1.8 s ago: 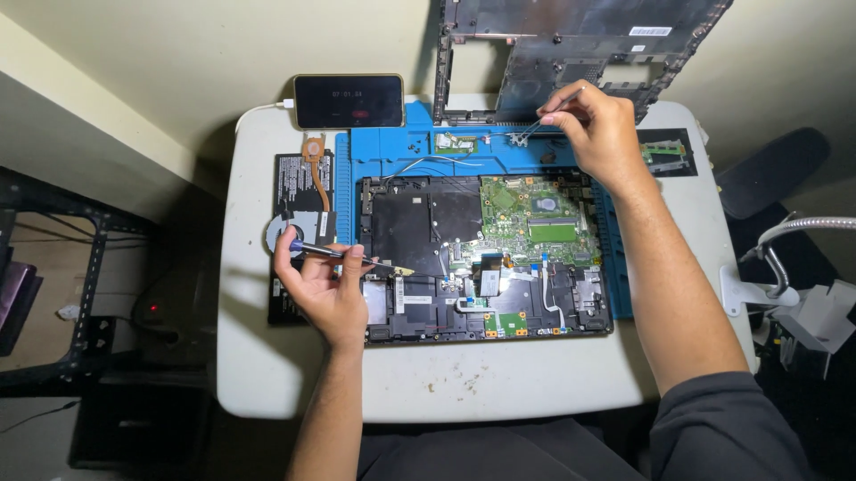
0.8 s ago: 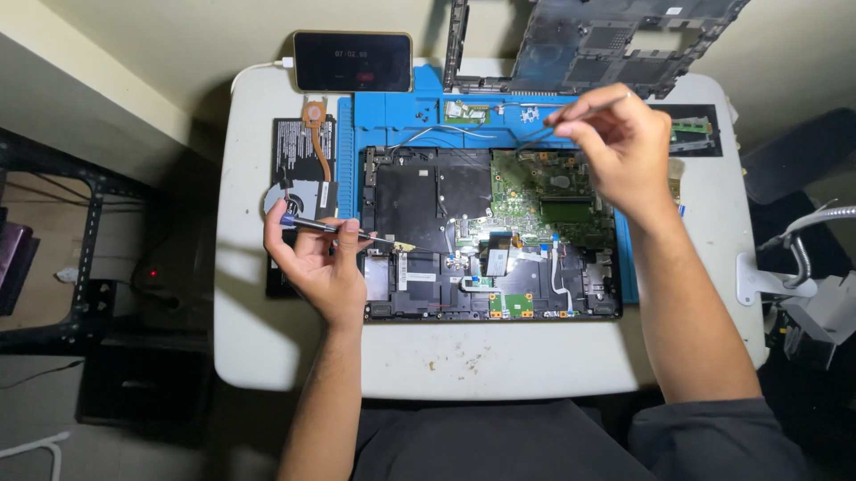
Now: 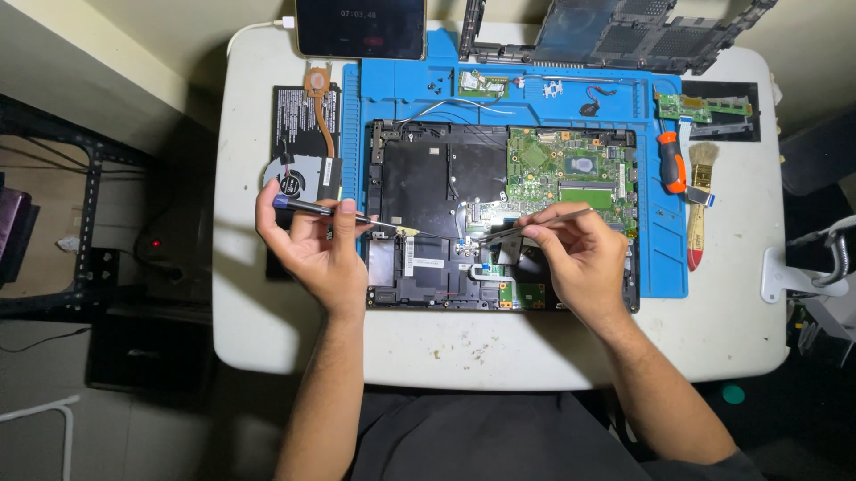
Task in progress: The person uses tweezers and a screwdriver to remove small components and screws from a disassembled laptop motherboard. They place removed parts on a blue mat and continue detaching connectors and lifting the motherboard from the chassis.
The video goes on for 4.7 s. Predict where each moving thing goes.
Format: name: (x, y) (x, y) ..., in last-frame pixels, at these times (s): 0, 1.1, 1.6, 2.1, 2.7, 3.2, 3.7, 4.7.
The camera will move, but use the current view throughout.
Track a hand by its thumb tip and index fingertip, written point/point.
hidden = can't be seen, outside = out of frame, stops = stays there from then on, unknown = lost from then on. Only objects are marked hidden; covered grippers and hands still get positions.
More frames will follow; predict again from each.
blue-capped precision screwdriver: (348, 216) (349, 217) (350, 216) (349, 215) (352, 215) (384, 230) (372, 217) (371, 216)
left hand: (344, 201)/(268, 186) (346, 201)/(272, 185) (347, 200)/(272, 184) (347, 201)/(272, 184) (352, 201)/(277, 183) (389, 220)/(319, 204) (370, 198)/(306, 182) (369, 199)/(306, 181)

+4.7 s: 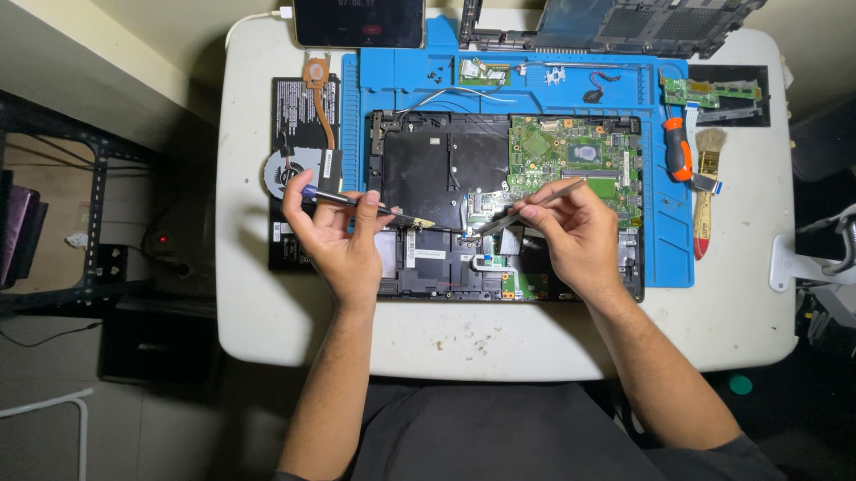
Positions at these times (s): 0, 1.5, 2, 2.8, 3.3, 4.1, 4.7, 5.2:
metal tweezers: (528, 208) (563, 8) (573, 47) (568, 53) (574, 51) (537, 39) (685, 124) (711, 242)
blue-capped precision screwdriver: (372, 208) (357, 212) (361, 213) (362, 214) (361, 214) (365, 218) (367, 213) (402, 215)
short white ribbon cable: (464, 215) (501, 76) (500, 85) (500, 89) (501, 84) (468, 72) (493, 66) (493, 66)
left hand: (370, 192)/(306, 174) (350, 199)/(287, 184) (355, 201)/(295, 184) (357, 201)/(296, 184) (356, 200)/(297, 184) (358, 203)/(299, 186) (350, 198)/(289, 188) (389, 201)/(314, 179)
right hand: (525, 204)/(535, 195) (550, 1)/(561, 1) (568, 39)/(580, 37) (564, 41)/(572, 43) (570, 39)/(578, 39) (533, 27)/(540, 30) (667, 124)/(693, 103) (685, 231)/(698, 233)

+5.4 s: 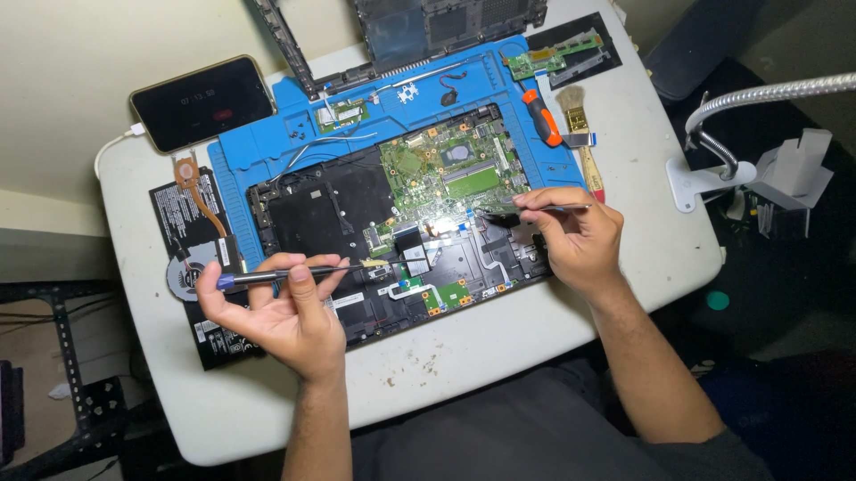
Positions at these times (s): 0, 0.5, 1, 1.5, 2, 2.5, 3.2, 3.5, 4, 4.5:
metal tweezers: (542, 210) (556, 244) (556, 247) (554, 249) (556, 241) (555, 232) (551, 224) (546, 233) (563, 236) (564, 237)
blue-capped precision screwdriver: (305, 271) (445, 273) (452, 269) (510, 277) (536, 265) (526, 261) (515, 258) (519, 262) (524, 273) (533, 276)
left hand: (289, 265)/(209, 266) (459, 275)/(421, 248) (475, 267)/(452, 242) (531, 287)/(568, 279) (545, 262)/(594, 253) (550, 266)/(573, 249) (532, 262)/(544, 241) (527, 260)/(552, 242) (530, 306)/(507, 307) (542, 301)/(539, 308)
right hand: (520, 205)/(530, 207) (543, 243)/(544, 239) (544, 247)/(546, 242) (540, 256)/(535, 250) (542, 241)/(537, 240) (540, 237)/(535, 231) (531, 230)/(532, 224) (532, 236)/(532, 226) (541, 240)/(545, 232) (544, 239)/(547, 231)

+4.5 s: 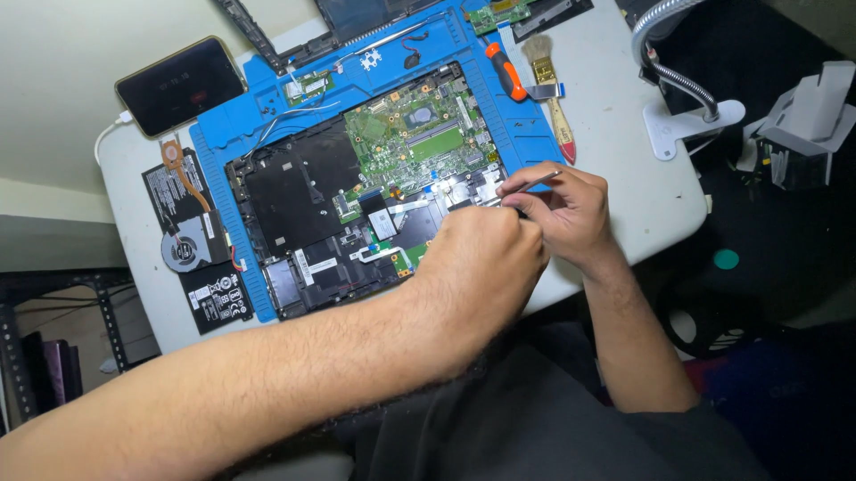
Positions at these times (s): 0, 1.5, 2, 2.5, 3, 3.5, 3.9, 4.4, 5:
metal tweezers: (522, 188) (520, 176) (517, 171) (516, 158) (512, 160) (518, 163) (522, 168) stops
blue-capped precision screwdriver: (490, 230) (486, 202) (444, 190) (417, 189) (414, 191) (412, 189) (415, 190) (429, 190) (428, 198)
left hand: (498, 254)/(496, 261) (485, 214)/(521, 208) (451, 198)/(468, 180) (437, 194)/(443, 166) (444, 196)/(442, 164) (443, 195)/(438, 154) (442, 192)/(439, 158) (453, 196)/(461, 168) (440, 203)/(455, 183)
right hand: (501, 191)/(505, 184) (493, 178)/(501, 175) (490, 177)/(498, 170) (505, 154)/(510, 145) (503, 153)/(508, 145) (510, 154)/(515, 151) (516, 156)/(521, 156) stops

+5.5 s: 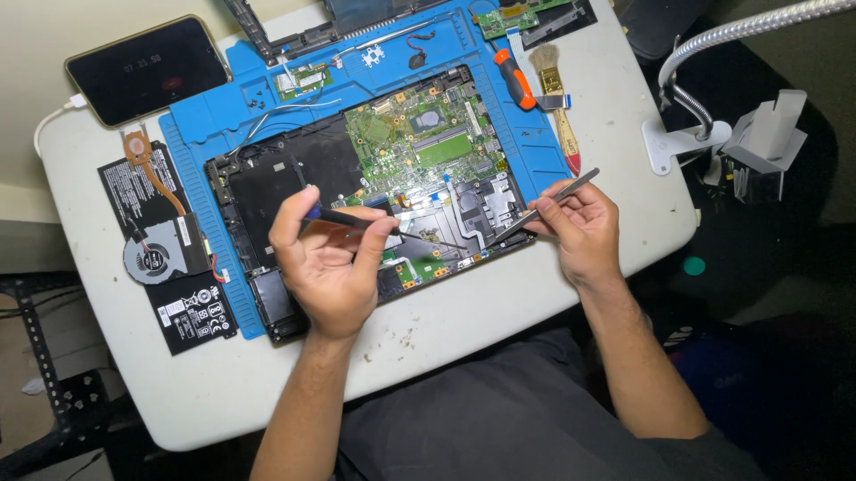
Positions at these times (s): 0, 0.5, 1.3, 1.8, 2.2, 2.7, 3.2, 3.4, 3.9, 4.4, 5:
metal tweezers: (540, 208) (544, 207) (419, 43) (370, 16) (341, 7) (356, 7) (396, 158) (398, 167) (395, 178) stops
blue-capped precision screwdriver: (377, 227) (313, 227) (213, 255) (216, 247) (215, 247) (215, 247) (214, 241) (216, 242) stops
long bent white ribbon cable: (459, 224) (456, 225) (294, 84) (286, 64) stops
left hand: (383, 224)/(310, 189) (314, 216)/(225, 192) (185, 251)/(110, 253) (192, 242)/(125, 238) (190, 243)/(123, 240) (189, 241)/(123, 241) (182, 240)/(116, 257) (184, 239)/(119, 255) (188, 234)/(123, 249) stops
right hand: (541, 195)/(545, 193) (543, 194)/(548, 193) (410, 36)/(409, 31) (359, 3)/(361, 7) (331, 1)/(328, 3) outside (390, 156)/(396, 144) (385, 171)/(393, 163) (386, 182)/(394, 176) (382, 186)/(390, 180) (386, 179)/(395, 175)

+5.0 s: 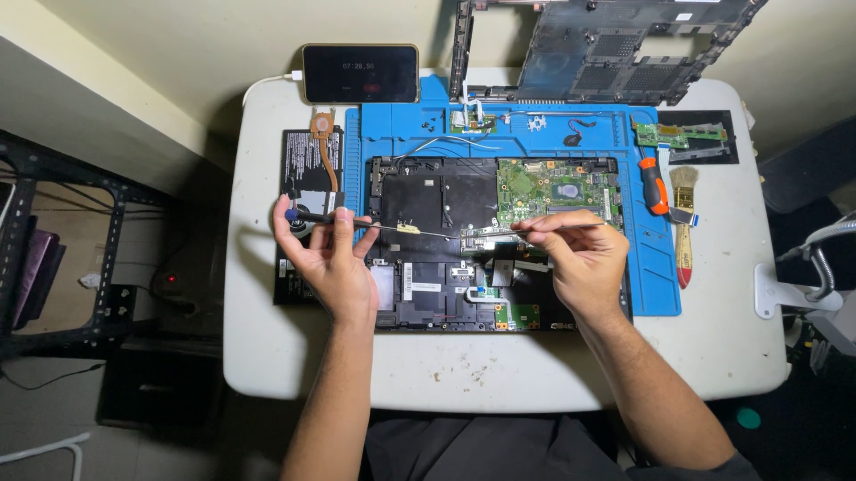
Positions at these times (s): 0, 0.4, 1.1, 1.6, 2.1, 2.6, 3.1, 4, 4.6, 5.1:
metal tweezers: (535, 230) (532, 229) (536, 245) (536, 252) (549, 236) (509, 239) (590, 262) (591, 284) stops
blue-capped precision screwdriver: (358, 223) (364, 223) (370, 223) (373, 225) (376, 226) (389, 228) (377, 230) (507, 298) (530, 294) (528, 313)
left hand: (339, 210)/(280, 201) (347, 212)/(286, 195) (351, 213)/(297, 192) (351, 213)/(299, 193) (362, 215)/(303, 193) (374, 215)/(314, 188) (368, 221)/(303, 196) (511, 308)/(526, 310) (521, 299)/(566, 291) (523, 316)/(562, 310)
right hand: (528, 229)/(538, 228) (528, 225)/(536, 219) (517, 246)/(528, 246) (515, 254)/(524, 257) (540, 236)/(550, 237) (495, 241)/(506, 238) (578, 264)/(589, 256) (586, 281)/(592, 279) stops

